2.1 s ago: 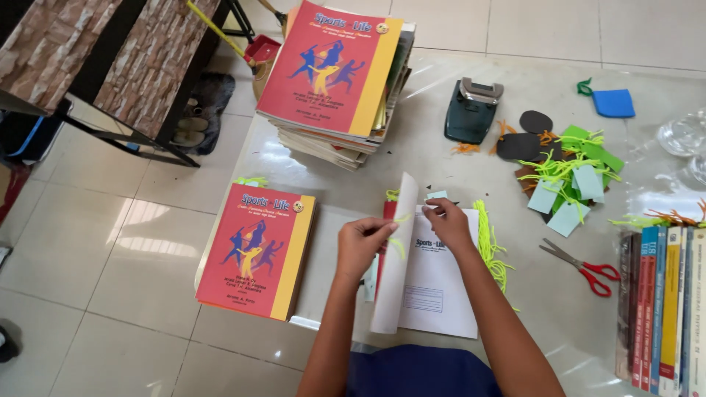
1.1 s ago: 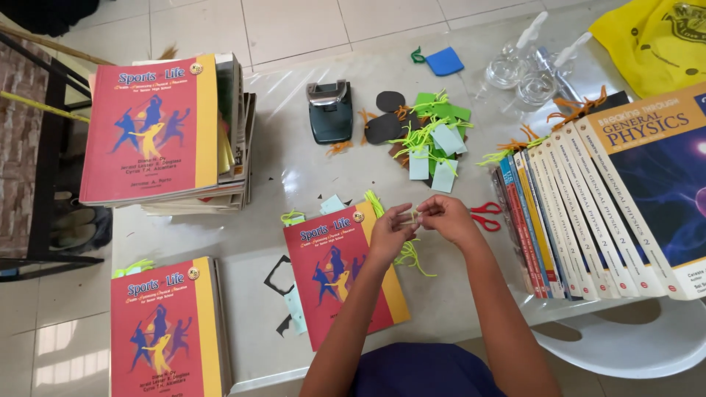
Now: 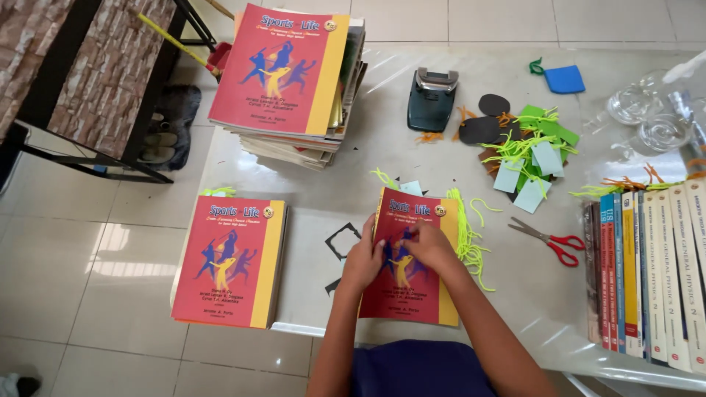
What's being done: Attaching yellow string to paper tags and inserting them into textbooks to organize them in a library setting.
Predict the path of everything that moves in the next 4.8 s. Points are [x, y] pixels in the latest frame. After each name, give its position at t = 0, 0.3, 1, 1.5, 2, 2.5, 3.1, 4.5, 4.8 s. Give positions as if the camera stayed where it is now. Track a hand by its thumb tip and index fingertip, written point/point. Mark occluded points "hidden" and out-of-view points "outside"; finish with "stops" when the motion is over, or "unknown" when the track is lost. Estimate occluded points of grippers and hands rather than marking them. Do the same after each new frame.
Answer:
red Sports for Life textbook: [410, 259] [401, 250] [313, 257] [239, 273] [231, 265] stops
red Sports for Life textbook: [280, 71] [280, 71] [280, 71] [280, 71] [280, 71] [280, 71] [280, 71] [346, 183] [373, 227]
left hand: [383, 242]/[373, 214] [366, 231]/[355, 204] [268, 249]/[262, 227] [203, 255]/[201, 249] [200, 246]/[185, 241] [197, 244]/[193, 242] [243, 197]/[220, 182] [293, 195]/[301, 182] [334, 238]/[339, 224]
right hand: [405, 243]/[414, 231] [420, 207]/[443, 204] [354, 213]/[346, 217] [288, 231]/[284, 232] [276, 251]/[292, 237] [275, 249]/[290, 212] [305, 179]/[313, 149] [413, 182]/[387, 165] [410, 207]/[404, 202]

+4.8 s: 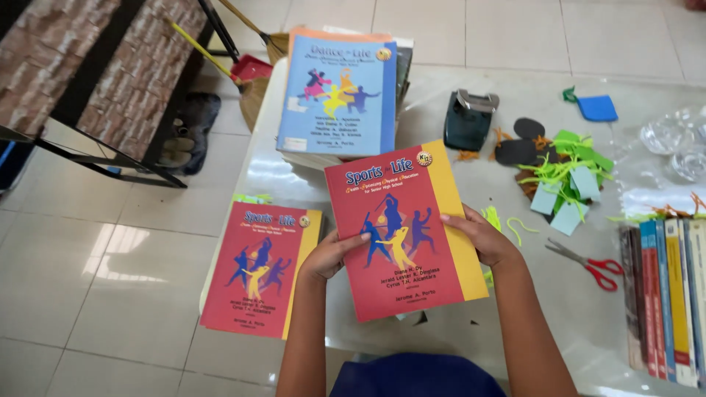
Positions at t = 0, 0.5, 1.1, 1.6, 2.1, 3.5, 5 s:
red Sports for Life textbook: [405, 232] [409, 276] [398, 275] [400, 275] [400, 275] [409, 272] [416, 280]
light blue paper tag with yellow string: [545, 197] [545, 197] [545, 197] [545, 197] [537, 192] [473, 225] hidden
left hand: [368, 239]/[371, 226] [382, 269]/[382, 251] [396, 250]/[381, 234] [527, 226]/[524, 210] [541, 204]/[521, 192] [439, 240]/[431, 217] [386, 259]/[382, 245]
right hand: [445, 213]/[436, 209] [446, 268]/[445, 269] [482, 255]/[489, 261] [561, 222]/[564, 224] [559, 214]/[561, 215] [482, 222]/[477, 212] [403, 222]/[402, 211]

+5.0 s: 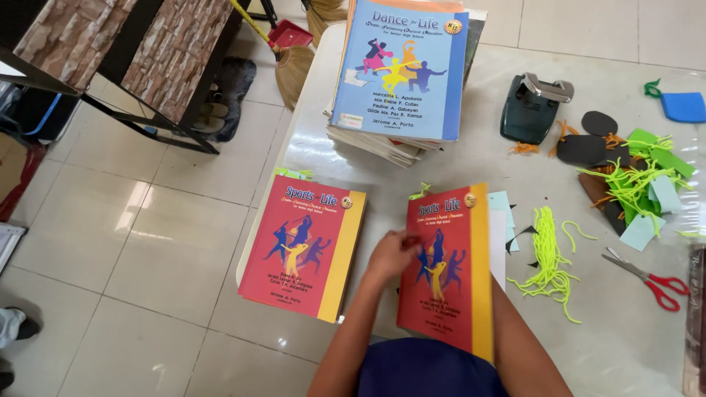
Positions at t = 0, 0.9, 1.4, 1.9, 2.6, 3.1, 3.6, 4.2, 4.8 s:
red Sports for Life textbook: [447, 272] [453, 267] [461, 266] [456, 253] [313, 245] [292, 247] [297, 251] stops
left hand: [420, 249]/[415, 234] [416, 249]/[401, 232] [429, 252]/[423, 223] [411, 239]/[403, 205] [276, 231]/[263, 220] [258, 230]/[249, 224] [267, 230]/[257, 227] [293, 194]/[275, 179] [354, 127]/[328, 112]
right hand: [439, 211]/[438, 199] [435, 245]/[439, 223] [440, 245]/[441, 221] [507, 222]/[514, 209] [358, 242]/[357, 245] [332, 249]/[348, 254] [347, 244]/[358, 254] [408, 165]/[421, 172] [437, 120]/[466, 103]

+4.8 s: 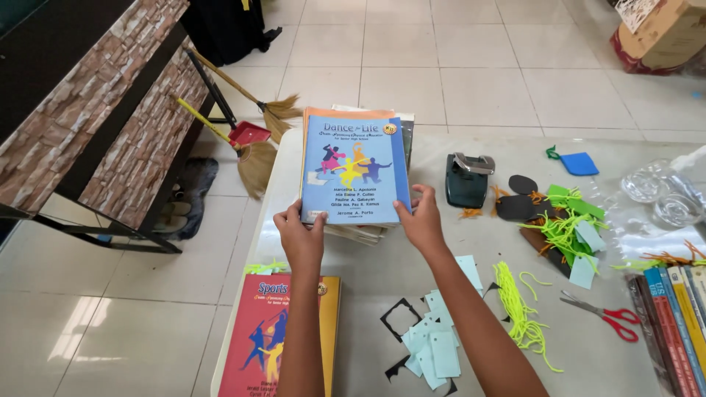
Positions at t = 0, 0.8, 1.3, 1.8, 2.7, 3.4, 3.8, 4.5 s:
blue Dance for Life textbook: [355, 169] [392, 256] [422, 323] stops
light blue paper tag with yellow string: [582, 272] [582, 272] [582, 272] [582, 272] [594, 264] [590, 281] [569, 298] [491, 294]
left hand: [324, 213]/[298, 202] [354, 257]/[350, 241] [386, 314]/[382, 303] [392, 325]/[374, 296] [580, 281]/[577, 263] [584, 262]/[576, 261] [563, 276]/[561, 276] [484, 320]/[452, 275]
right hand: [395, 200]/[417, 184] [432, 238]/[422, 239] [461, 307]/[456, 300] [456, 315]/[472, 311] [593, 279]/[600, 272] [595, 279]/[595, 277] [590, 286]/[586, 283] [496, 293]/[502, 273]

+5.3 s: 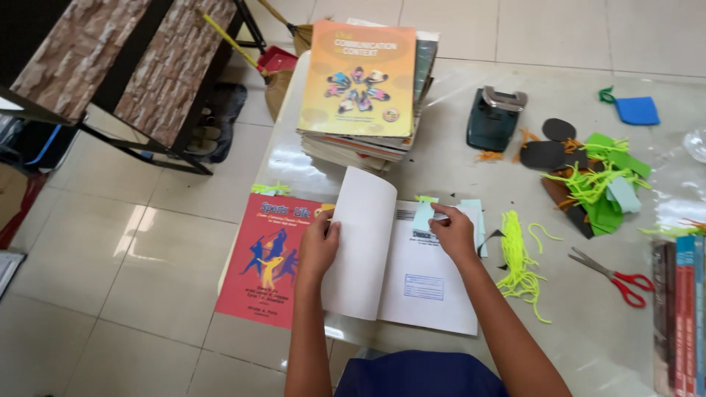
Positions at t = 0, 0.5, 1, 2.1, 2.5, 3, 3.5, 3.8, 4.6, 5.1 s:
blue Dance for Life textbook: [414, 262] [406, 264] [428, 268] [443, 248] [381, 243] [310, 257] [302, 254] [299, 255] [282, 258] [282, 258]
light blue paper tag with yellow string: [424, 217] [399, 214] hidden hidden hidden hidden hidden hidden hidden hidden
left hand: [337, 223]/[336, 213] [331, 230]/[331, 222] [405, 261]/[382, 235] [403, 227]/[397, 208] [325, 223]/[323, 208] [255, 243]/[246, 237] [246, 238]/[237, 234] [245, 236]/[237, 237] [434, 212]/[424, 182] [559, 211]/[559, 179]
right hand: [431, 223]/[433, 204] [406, 219]/[406, 202] [447, 210]/[436, 213] [492, 212]/[506, 207] [422, 215]/[415, 208] [328, 239]/[328, 237] [319, 235]/[336, 246] [322, 235]/[336, 247] [474, 225]/[479, 219] [595, 215]/[605, 205]

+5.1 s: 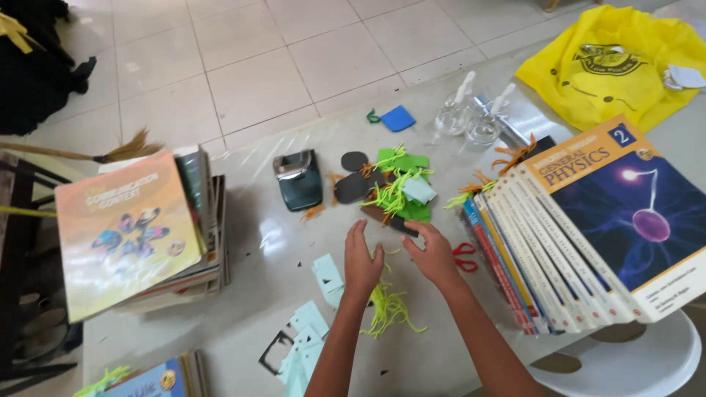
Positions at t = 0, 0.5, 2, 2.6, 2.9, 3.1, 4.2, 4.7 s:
orange Oral Communication in Context textbook: [128, 234] [128, 234] [128, 234] [133, 232] [147, 229] [175, 253] [356, 328] [348, 338]
light blue paper tag with yellow string: [418, 190] [415, 186] [300, 248] [205, 249] [214, 248] [248, 248] [384, 316] [400, 309]
left hand: [379, 246]/[364, 221] [412, 213]/[400, 193] [257, 267]/[238, 252] [115, 273]/[71, 271] [140, 274]/[99, 270] [133, 288]/[73, 300] [321, 342]/[310, 327] [348, 331]/[315, 310]
right hand: [403, 238]/[407, 224] [420, 198]/[422, 185] [296, 243]/[294, 238] [198, 242]/[204, 230] [208, 241]/[220, 225] [243, 240]/[250, 236] [377, 316]/[370, 307] [397, 307]/[393, 302]

